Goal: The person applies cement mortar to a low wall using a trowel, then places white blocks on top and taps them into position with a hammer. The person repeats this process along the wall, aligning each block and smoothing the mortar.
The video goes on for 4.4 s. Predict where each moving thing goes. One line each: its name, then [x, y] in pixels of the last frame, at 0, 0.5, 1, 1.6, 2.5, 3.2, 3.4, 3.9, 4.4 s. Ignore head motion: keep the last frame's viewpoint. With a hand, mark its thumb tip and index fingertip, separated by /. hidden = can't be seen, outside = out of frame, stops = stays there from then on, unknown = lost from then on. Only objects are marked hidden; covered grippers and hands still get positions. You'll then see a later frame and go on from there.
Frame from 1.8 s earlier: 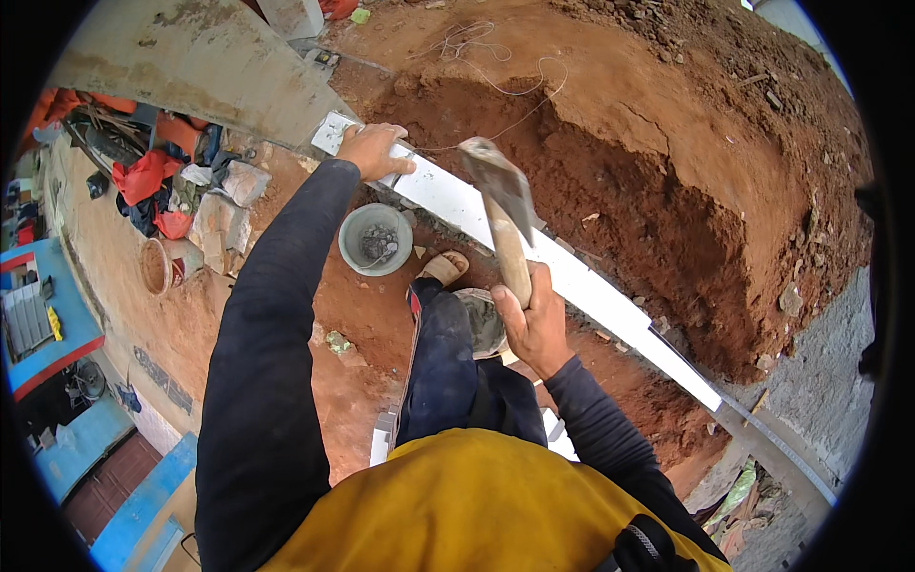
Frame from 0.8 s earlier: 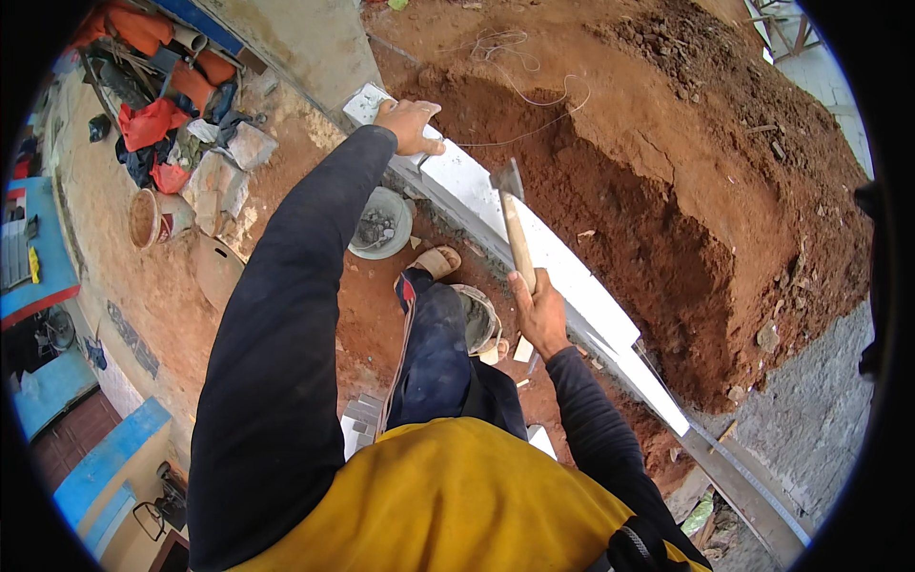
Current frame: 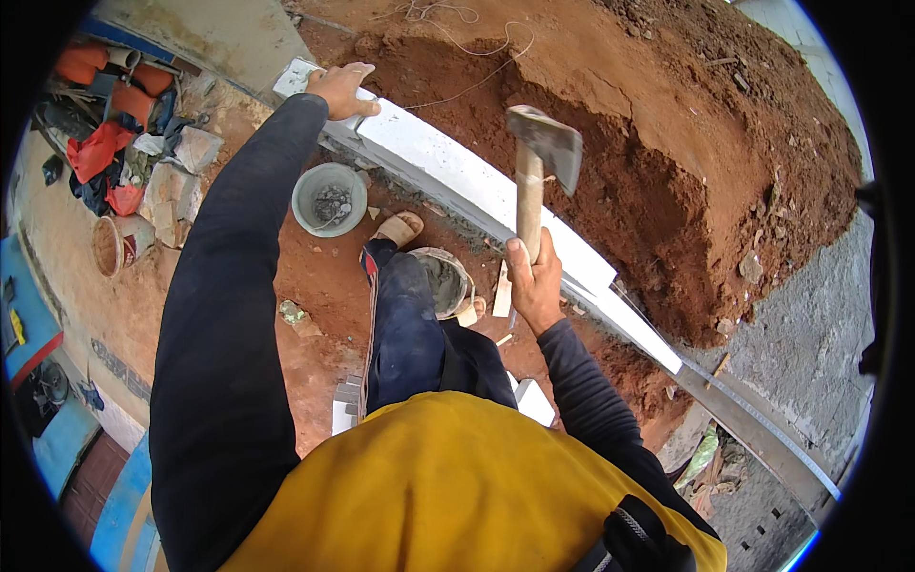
hatchet hammer with wooden handle: [532, 183] [573, 266] [552, 283] [551, 264] [530, 238] [579, 322] [608, 337] [528, 244] [504, 251]
left hand: [373, 111]/[367, 65] [464, 188]/[506, 136] [504, 236]/[535, 196] [509, 245]/[544, 197] [468, 211]/[497, 148] unknown
right hand: [505, 244]/[516, 250] [563, 307]/[561, 314] [561, 318]/[563, 324] [549, 312]/[552, 319] [533, 290]/[535, 299] [593, 335]/[569, 345] [604, 361]/[586, 370] [534, 294]/[549, 296] [518, 316]/[530, 313]

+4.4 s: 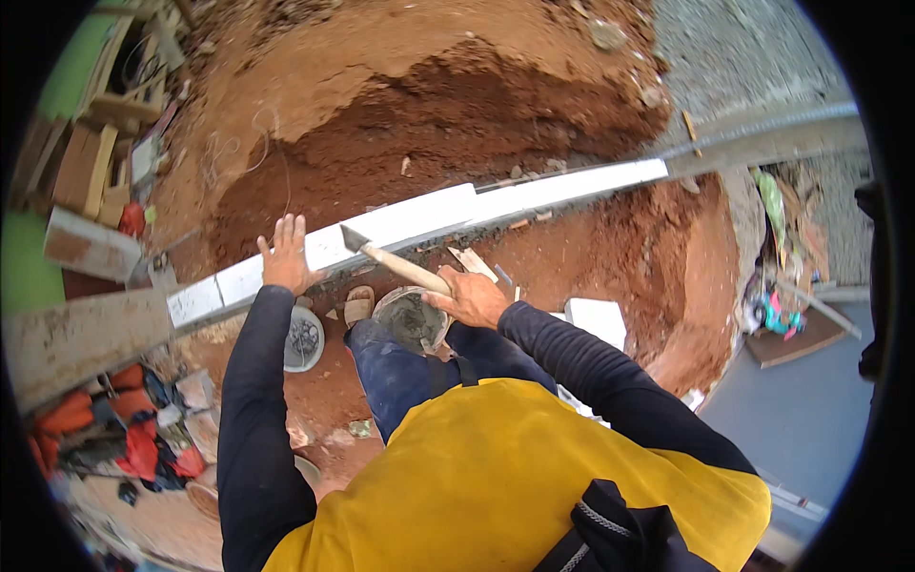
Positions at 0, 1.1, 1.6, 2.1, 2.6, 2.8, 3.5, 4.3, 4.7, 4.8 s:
hatchet hammer with wooden handle: [393, 262] [587, 440] [586, 449] stops
pink mortar bucket with yellow handle: [412, 319] [412, 319] [412, 319] [412, 319] [418, 319] [442, 307] [572, 259] [564, 261] stops
mortar trowel: [425, 344] [425, 344] [425, 344] [425, 344] [430, 337] [457, 323] [581, 243] stops
left hand: [321, 275]/[298, 218] [440, 250]/[411, 266] [383, 341]/[370, 323] [419, 323]/[428, 300] [415, 342]/[402, 333] [446, 339]/[431, 329] [568, 263]/[560, 268] [565, 243]/[556, 242] [693, 132]/[685, 119] [690, 130]/[685, 125]
right hand: [430, 299]/[448, 283] [587, 438]/[580, 445] [561, 430]/[574, 430] [528, 403]/[536, 403] [549, 398]/[548, 392] [553, 390]/[550, 387] [576, 364]/[575, 367] [620, 288]/[617, 286] [650, 273]/[645, 273] [649, 267]/[643, 268]

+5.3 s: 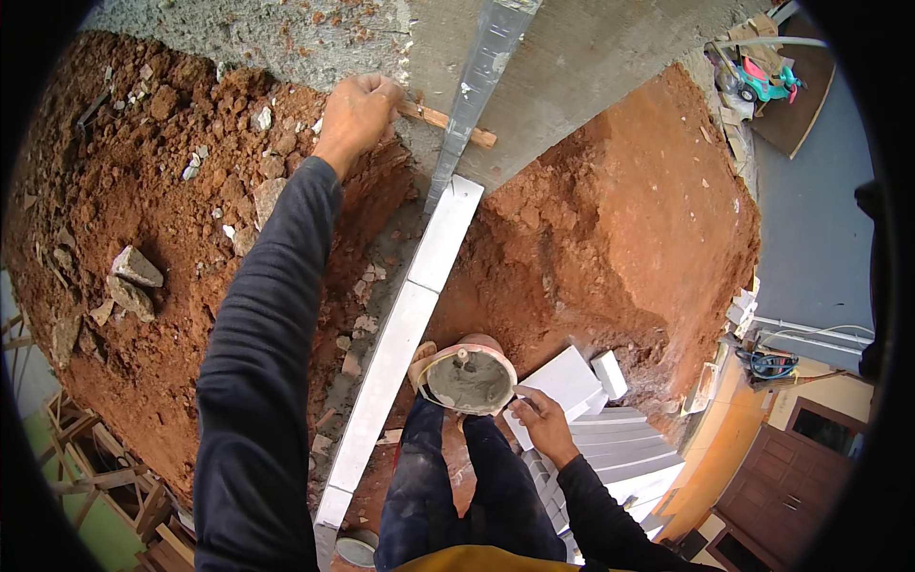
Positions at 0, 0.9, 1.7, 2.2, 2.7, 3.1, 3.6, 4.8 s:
white guide string: hidden hidden hidden hidden [392, 279] [363, 279] [370, 291] [380, 298]
left hand: [394, 92]/[399, 106] [363, 137]/[372, 140] [382, 144]/[390, 148] [416, 201]/[413, 192] [423, 175]/[428, 171] [427, 146]/[424, 139] [420, 137]/[413, 128] [446, 169]/[436, 160]
right hand: [515, 404]/[513, 392] [496, 306]/[488, 295] [461, 176]/[458, 174] [461, 179]/[459, 176] [436, 198]/[432, 192] [459, 189]/[458, 178] [456, 173]/[454, 168] [522, 189]/[515, 186]

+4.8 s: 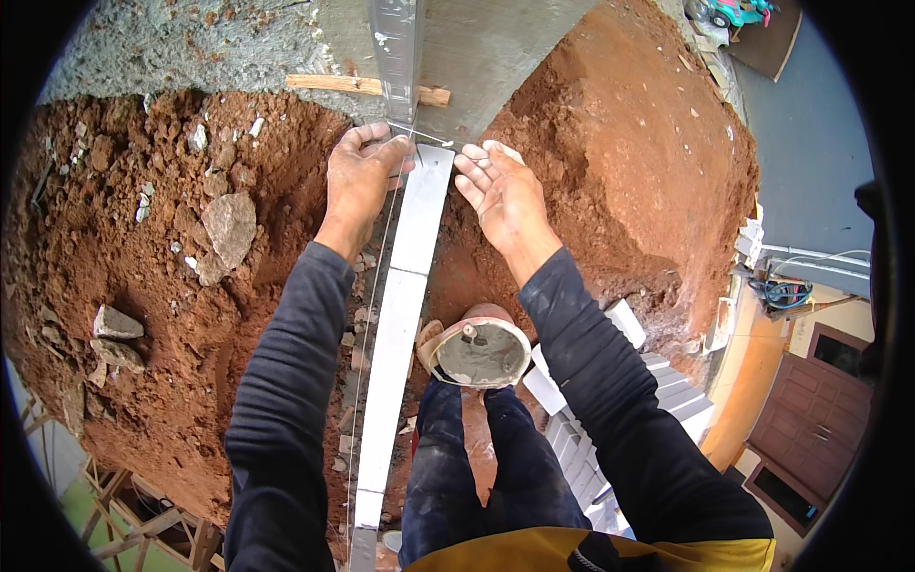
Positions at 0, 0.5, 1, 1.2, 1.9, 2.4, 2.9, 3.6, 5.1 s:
white guide string: [375, 286] [370, 289] [372, 292] [376, 286] [369, 286] [261, 294] [239, 283] [255, 285] [345, 475]
left hand: [403, 141]/[392, 134] [408, 137]/[378, 117] [407, 131]/[372, 107] [407, 132]/[376, 113] [391, 117]/[362, 70] [268, 88]/[264, 115] [247, 74]/[247, 73] [259, 78]/[254, 81] [460, 457]/[456, 433]
right hand: [494, 146]/[486, 145] [519, 166]/[502, 168] [504, 144]/[492, 136] [516, 124]/[498, 117] [435, 73]/[424, 66] [422, 114]/[428, 98] [420, 115]/[427, 89] [336, 147]/[356, 90] [570, 423]/[573, 404]

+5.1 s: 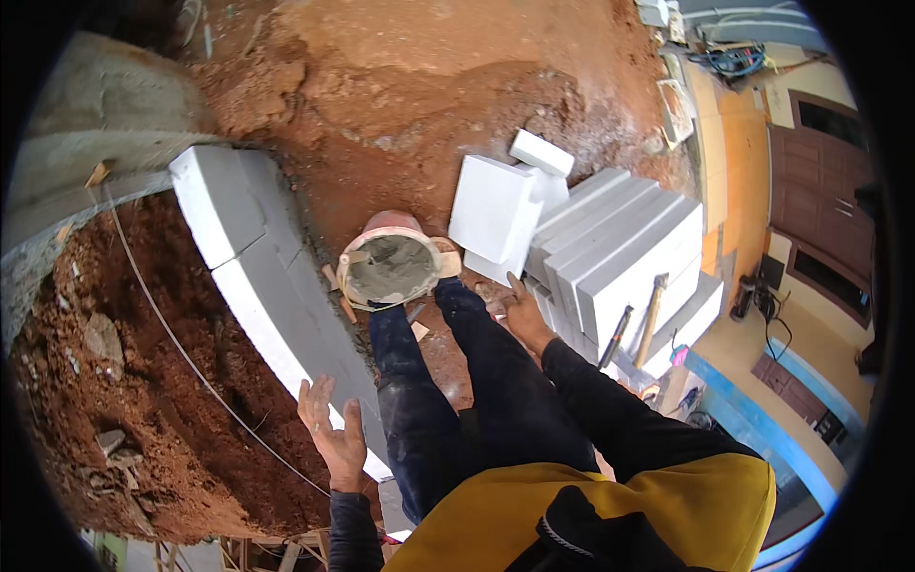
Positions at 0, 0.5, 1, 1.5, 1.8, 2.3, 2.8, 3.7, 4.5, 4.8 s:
mortar trowel: [359, 257] [359, 257] [359, 257] [374, 263] [385, 269] [422, 222] [416, 248] [402, 259] [364, 459] [370, 474]
left hand: [351, 405]/[333, 384] [410, 411]/[396, 398] [461, 433]/[451, 426] [502, 433]/[502, 428] [506, 420]/[507, 414] [491, 470]/[492, 466] [506, 455]/[506, 449] [513, 447]/[514, 443] [534, 409]/[516, 409] [534, 416]/[516, 411]
right hand: [507, 299]/[507, 275] [544, 283]/[540, 270] [408, 214]/[395, 191] [383, 238]/[360, 232] [395, 251]/[386, 246] [440, 208]/[436, 198] [436, 244]/[434, 225] [429, 268]/[430, 246] [377, 427]/[370, 407] [375, 446]/[364, 438]

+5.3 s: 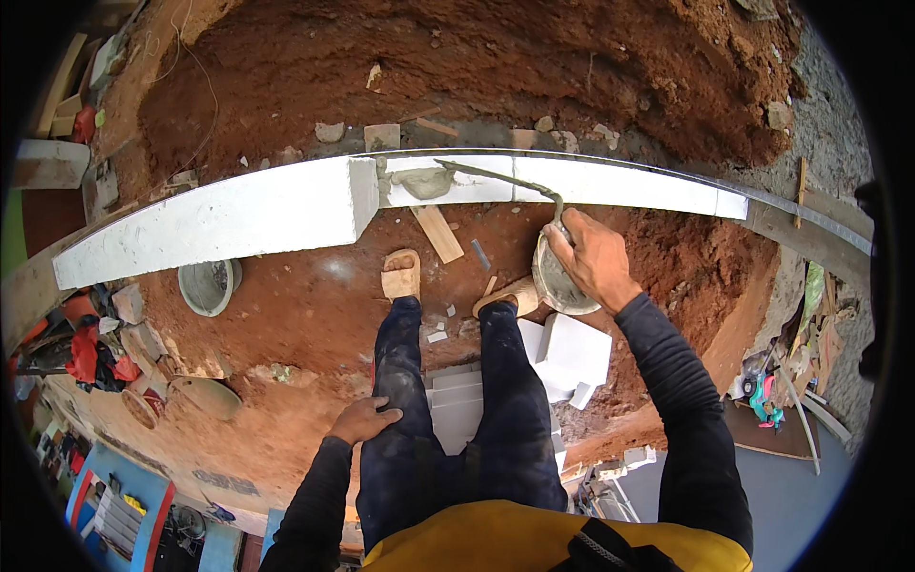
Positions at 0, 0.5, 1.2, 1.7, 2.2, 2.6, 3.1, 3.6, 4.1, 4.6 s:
mortar trowel: [503, 179] [463, 174] [499, 218] [581, 272] [557, 280] [558, 273] [600, 294] [538, 211] [521, 223] [584, 276]
left hand: [400, 415]/[381, 398] [384, 406]/[373, 399] [380, 396]/[374, 394] [392, 396]/[378, 392] [442, 366]/[422, 350] [429, 401]/[400, 367] [419, 412]/[395, 364] [419, 415]/[396, 371] [419, 415]/[397, 373] [522, 246]/[503, 227]
right hand: [549, 231]/[567, 230] [521, 206]/[536, 189] [528, 268]/[538, 276] [614, 299]/[614, 311] [548, 288]/[549, 296] [557, 300]/[554, 321] [599, 332]/[598, 352] [565, 256]/[577, 254] [544, 265]/[556, 256] [590, 302]/[598, 298]

